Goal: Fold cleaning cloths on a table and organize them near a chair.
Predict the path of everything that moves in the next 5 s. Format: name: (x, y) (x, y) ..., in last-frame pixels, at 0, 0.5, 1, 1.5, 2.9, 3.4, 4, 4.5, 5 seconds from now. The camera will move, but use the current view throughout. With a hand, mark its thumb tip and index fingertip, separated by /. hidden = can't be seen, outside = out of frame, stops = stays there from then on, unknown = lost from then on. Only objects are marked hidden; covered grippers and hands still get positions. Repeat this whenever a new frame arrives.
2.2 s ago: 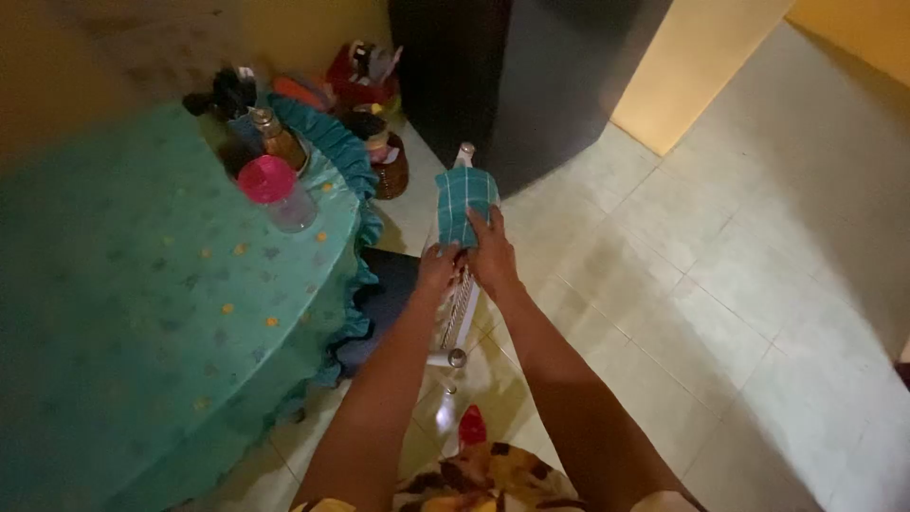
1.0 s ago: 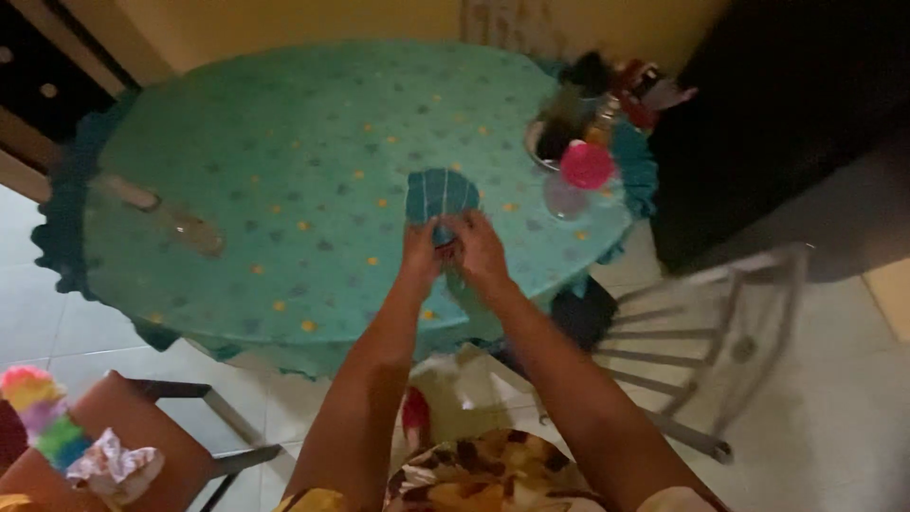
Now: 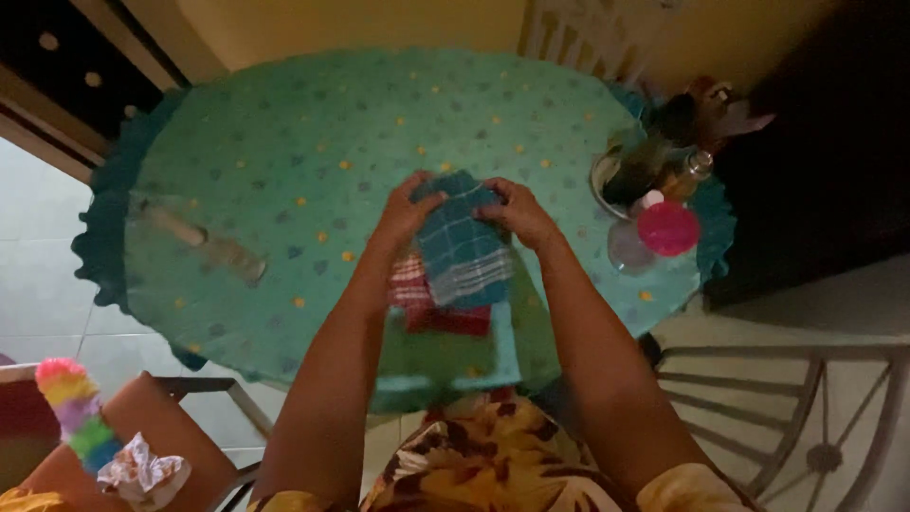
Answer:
teal checked cloth: (462, 242) (480, 145) (480, 162) (473, 200) (471, 190) (493, 147) (487, 215) (485, 205) (486, 218)
left hand: (448, 196)/(432, 175) (468, 156)/(462, 149) (464, 169)/(456, 168) (440, 177)/(436, 171) (444, 194)/(427, 159) (434, 132)/(432, 115) (451, 250)/(447, 241) (437, 201)/(422, 178) (437, 201)/(426, 176)
right hand: (475, 210)/(475, 188) (495, 147)/(519, 102) (503, 172)/(507, 167) (492, 203)/(510, 177) (542, 138)/(539, 134) (562, 119)/(560, 113) (545, 232)/(557, 232) (549, 183)/(547, 175) (544, 192)/(543, 184)

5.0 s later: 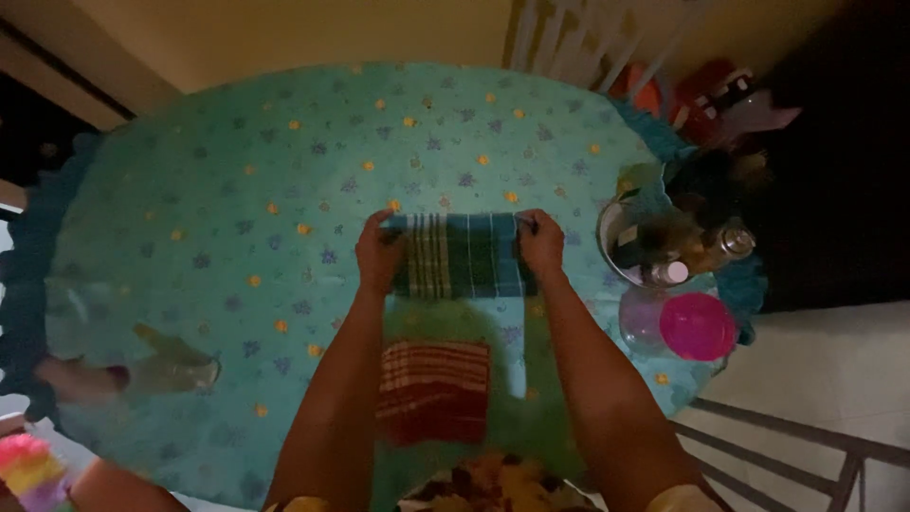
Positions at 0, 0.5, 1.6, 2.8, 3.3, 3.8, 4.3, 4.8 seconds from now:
teal checked cloth: (459, 255) (460, 257) (475, 197) (471, 266) (471, 267) (483, 265) (481, 277) (493, 282)
left hand: (405, 238)/(391, 211) (422, 239)/(386, 216) (445, 225)/(438, 218) (437, 285)/(422, 274) (459, 316)/(446, 276) (451, 280)/(443, 271) (447, 267)/(437, 264) (466, 270)/(455, 250)
right hand: (523, 223)/(522, 213) (456, 250)/(454, 215) (513, 212)/(511, 198) (504, 288)/(519, 273) (484, 319)/(492, 282) (516, 271)/(523, 254) (514, 266)/(525, 250) (533, 263)/(538, 245)

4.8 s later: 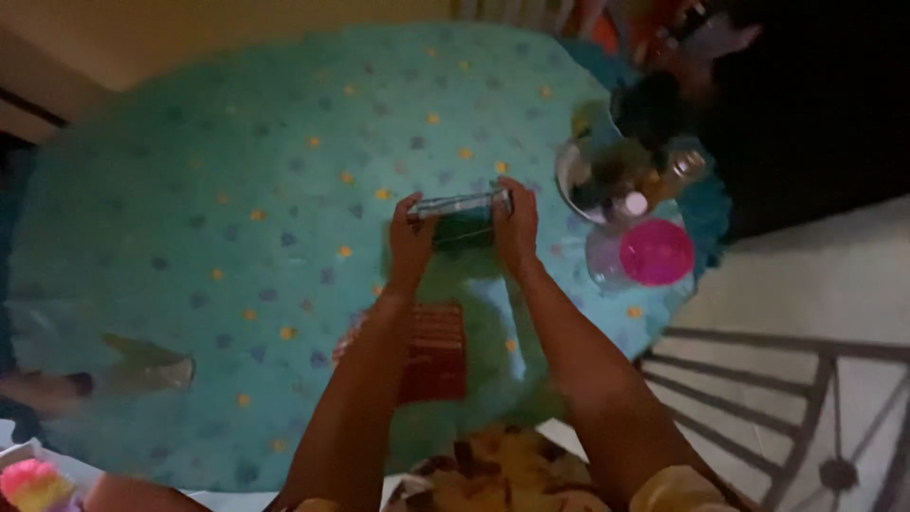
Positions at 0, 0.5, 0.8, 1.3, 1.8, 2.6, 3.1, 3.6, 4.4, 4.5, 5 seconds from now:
teal checked cloth: (461, 220) (521, 267) (519, 281) stops
red checked cloth: (429, 351) (429, 351) (429, 351) (429, 351) (412, 383) (364, 401) (343, 378) (353, 348) (283, 380) (260, 373) (315, 325)
left hand: (435, 215)/(422, 195) (493, 256)/(486, 225) (513, 279)/(508, 243) (509, 283)/(500, 250) (407, 320)/(403, 290) (374, 348)/(370, 307) (335, 301)/(294, 274) (393, 329)/(394, 318) (279, 260)/(275, 264) (252, 240)/(255, 237) (323, 313)/(318, 308)
right hand: (498, 196)/(500, 178) (547, 244)/(551, 225) (531, 254)/(528, 230) (505, 283)/(506, 249) (462, 290)/(449, 279) (436, 300)/(413, 279) (436, 271)/(436, 244) (434, 269)/(442, 236) (404, 206)/(407, 197) (400, 192)/(405, 175) (436, 271)/(439, 269)

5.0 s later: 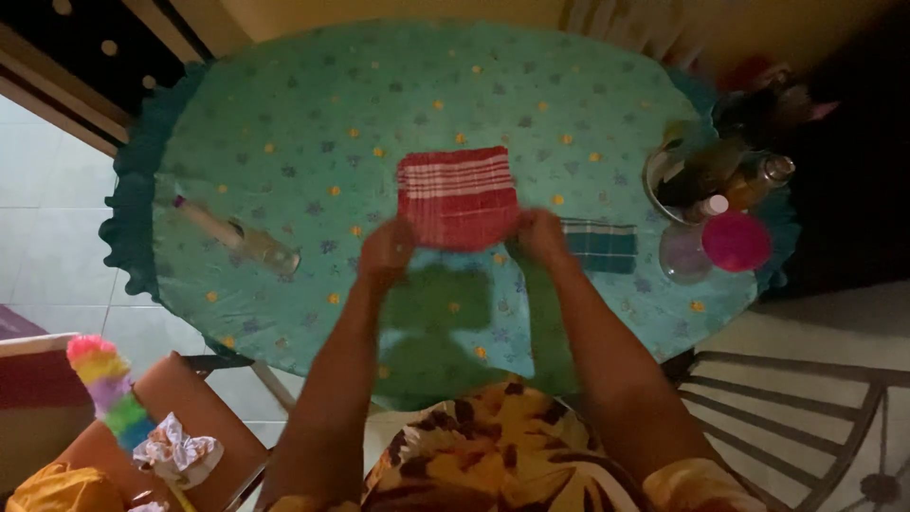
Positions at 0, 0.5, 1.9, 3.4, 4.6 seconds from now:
red checked cloth: (458, 199) (473, 214) (450, 222) (463, 255) (460, 255)
left hand: (412, 237)/(407, 233) (453, 248)/(438, 213) (405, 251)/(390, 232) (423, 281)/(419, 279) (411, 272)/(390, 265)
right hand: (514, 230)/(516, 230) (449, 241)/(443, 236) (517, 221)/(513, 213) (521, 250)/(522, 247) (435, 290)/(434, 263)

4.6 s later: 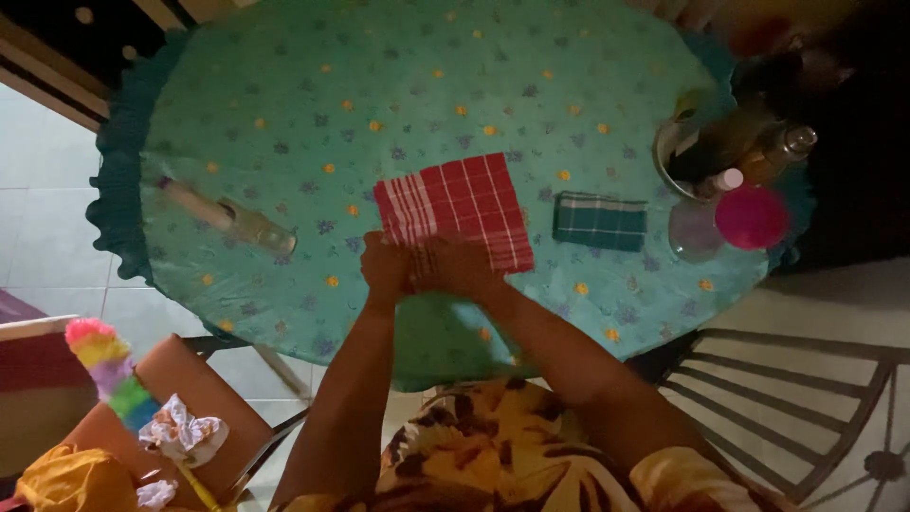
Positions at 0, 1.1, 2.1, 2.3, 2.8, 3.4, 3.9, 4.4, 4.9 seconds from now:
red checked cloth: (454, 220) (454, 179) (458, 222) (458, 221) (460, 224) (453, 223) (448, 221) (439, 221) (438, 215)
left hand: (405, 241)/(383, 234) (408, 189)/(406, 178) (410, 226)/(403, 218) (409, 222)/(403, 217) (405, 224)/(401, 205) (495, 267)/(484, 227) (491, 253)/(490, 239) (455, 216)/(449, 212) (455, 226)/(455, 195)
right hand: (429, 257)/(427, 230) (509, 176)/(506, 177) (507, 202)/(513, 184) (510, 202)/(518, 184) (511, 210)/(525, 183) (503, 217)/(522, 208) (488, 206)/(505, 200) (473, 213)/(475, 196) (454, 236)/(460, 197)

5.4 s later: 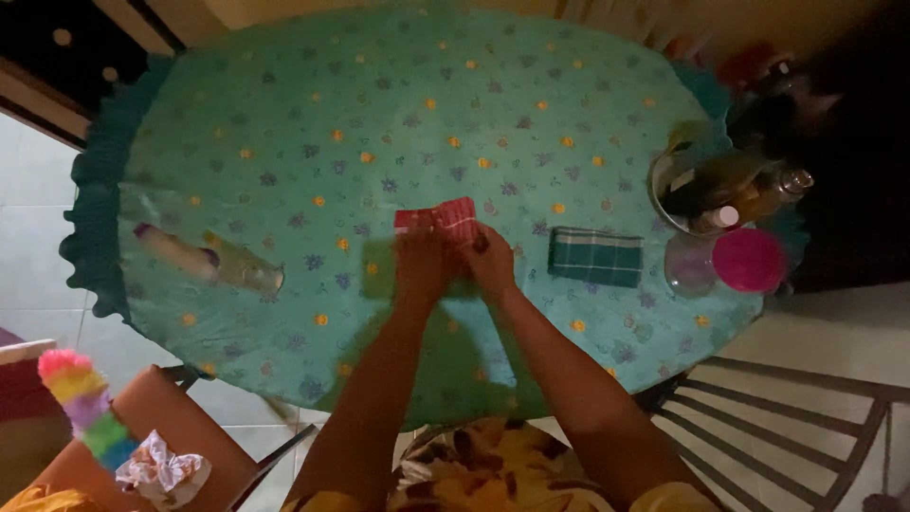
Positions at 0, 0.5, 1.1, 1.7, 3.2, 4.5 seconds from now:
red checked cloth: (439, 233) (432, 224) (423, 234) (439, 247) (625, 245) (688, 214)
left hand: (452, 251)/(438, 218) (422, 228)/(424, 223) (406, 236)/(408, 230) (418, 236)/(418, 225) (608, 220)/(580, 201) (683, 185)/(682, 154)
right hand: (465, 242)/(472, 220) (429, 242)/(431, 221) (419, 261)/(411, 231) (448, 224)/(460, 209) (648, 245)/(674, 234) (696, 233)/(715, 216)

